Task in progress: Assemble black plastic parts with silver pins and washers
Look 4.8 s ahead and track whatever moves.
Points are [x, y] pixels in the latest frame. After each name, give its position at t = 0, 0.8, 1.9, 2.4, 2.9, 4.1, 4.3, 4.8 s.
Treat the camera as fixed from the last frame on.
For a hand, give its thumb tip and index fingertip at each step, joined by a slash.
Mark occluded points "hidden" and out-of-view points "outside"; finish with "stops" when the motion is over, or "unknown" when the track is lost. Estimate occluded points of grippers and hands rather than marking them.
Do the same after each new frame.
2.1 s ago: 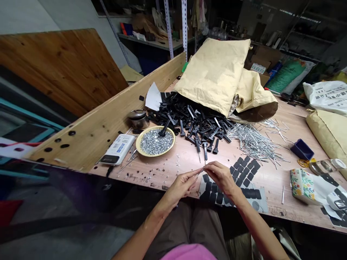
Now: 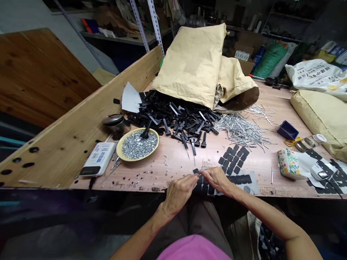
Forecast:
black plastic part with silver pin: [194, 180] [209, 174] [243, 163] [239, 165] [283, 213] hidden hidden hidden
black plastic part with silver pin: [194, 148] [194, 148] [196, 145] [199, 165] [202, 190] [150, 180] [156, 179] [168, 182]
left hand: [196, 178]/[200, 178] [208, 165]/[212, 164] [195, 152]/[193, 155] [207, 155]/[205, 159] [208, 174]/[209, 170] [159, 163]/[165, 161] [167, 163]/[174, 159] [181, 173]/[186, 166]
right hand: [200, 168]/[206, 182] [207, 173]/[206, 173] [237, 159]/[236, 164] [234, 163]/[234, 167] [279, 209]/[278, 211] [167, 151]/[168, 156] [168, 153]/[171, 159] [181, 166]/[182, 167]

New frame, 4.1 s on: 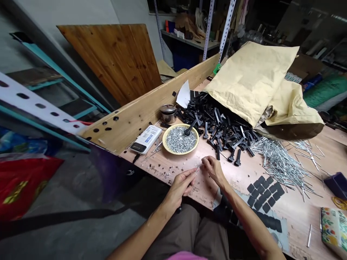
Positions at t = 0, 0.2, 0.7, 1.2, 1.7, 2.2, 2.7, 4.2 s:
black plastic part with silver pin: [185, 186] [193, 188] [204, 198] [211, 217] [221, 214] [230, 223] [236, 231] [250, 235]
left hand: [199, 173]/[200, 169] [208, 177]/[209, 172] [222, 196]/[221, 186] [234, 216]/[232, 205] [230, 208]/[238, 202] [246, 219]/[243, 217] [253, 227]/[248, 227] [266, 240]/[257, 234]
right hand: [202, 158]/[201, 164] [209, 166]/[207, 170] [223, 188]/[219, 186] [238, 209]/[230, 204] [244, 206]/[236, 201] [253, 219]/[245, 215] [258, 226]/[252, 222] [265, 232]/[255, 231]

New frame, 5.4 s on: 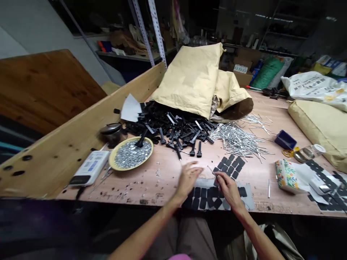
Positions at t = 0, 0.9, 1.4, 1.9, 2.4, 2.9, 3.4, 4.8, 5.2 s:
black plastic part with silver pin: [219, 181] [232, 190] [244, 168] [243, 167] [294, 242] hidden hidden hidden hidden
black plastic part with silver pin: [178, 153] [182, 157] [190, 163] [188, 163] [191, 188] [146, 208] [128, 195] [164, 201] [171, 202]
left hand: [199, 169]/[202, 169] [185, 160]/[191, 163] [199, 169]/[205, 169] [198, 168]/[205, 167] [197, 182]/[198, 182] [159, 195]/[164, 193] [138, 181]/[148, 177] [177, 195]/[185, 197] [178, 199]/[185, 194]
right hand: [217, 175]/[213, 174] [230, 177]/[228, 178] [236, 164]/[236, 167] [236, 162]/[236, 166] [284, 235]/[283, 230] [179, 174]/[174, 175] [162, 161]/[159, 163] [181, 196]/[179, 193] [185, 196]/[188, 196]

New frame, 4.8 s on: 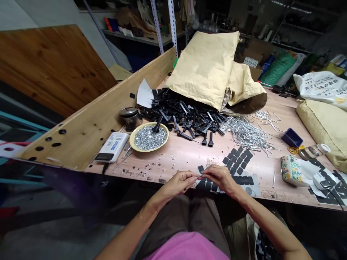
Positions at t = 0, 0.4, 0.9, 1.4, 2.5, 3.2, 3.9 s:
black plastic part with silver pin: [188, 181] [194, 181] [201, 174] [223, 168] [252, 160] [238, 181] [239, 173]
black plastic part with silver pin: [184, 136] [184, 136] [184, 136] [184, 136] [186, 142] [198, 147] [199, 150]
left hand: [198, 177]/[203, 180] [199, 180]/[204, 177] [205, 169]/[208, 169] [214, 155]/[216, 155] [198, 144]/[200, 145] [209, 150]/[212, 152] [209, 153]/[213, 154]
right hand: [203, 177]/[200, 175] [206, 178]/[206, 179] [212, 162]/[207, 174] [222, 160]/[218, 166] [248, 155]/[245, 157] [232, 180]/[232, 183] [235, 172]/[234, 174]

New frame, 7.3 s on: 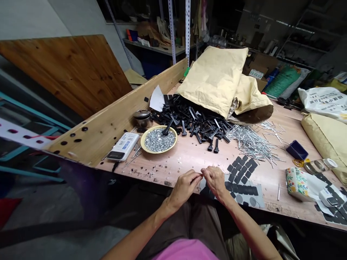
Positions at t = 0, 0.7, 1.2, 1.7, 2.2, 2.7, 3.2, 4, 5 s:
black plastic part with silver pin: [193, 179] [223, 176] [250, 173] [257, 169] [247, 182] [246, 185] [255, 171] [294, 243] hidden
left hand: [201, 176]/[204, 179] [226, 164]/[225, 166] [226, 158]/[226, 157] [208, 177]/[207, 173] [205, 177]/[204, 172] [205, 177]/[202, 172] [205, 177]/[203, 172] [206, 178]/[206, 171] [216, 149]/[213, 145]
right hand: [203, 167]/[205, 179] [223, 171]/[220, 171] [247, 168]/[243, 169] [254, 165]/[251, 167] [245, 179]/[241, 180] [243, 182]/[240, 184] [248, 170]/[243, 173] [286, 233]/[285, 232] [213, 152]/[212, 149]

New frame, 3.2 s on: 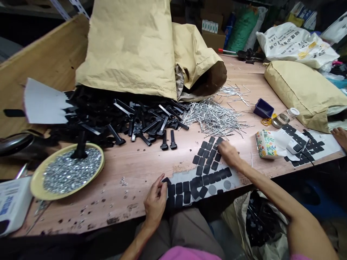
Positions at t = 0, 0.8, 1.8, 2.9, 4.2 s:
black plastic part with silver pin: [224, 149] [270, 206] hidden hidden hidden
bunch of black plastic parts: hidden hidden [161, 142] [139, 147] [160, 158]
left hand: [163, 185]/[162, 177] [164, 186]/[165, 176] [164, 146]/[163, 140] [143, 138]/[149, 135] [174, 158]/[173, 154]
right hand: [216, 152]/[212, 157] [262, 201]/[262, 198] [167, 149]/[166, 144] [155, 125]/[154, 126] [194, 145]/[189, 143]

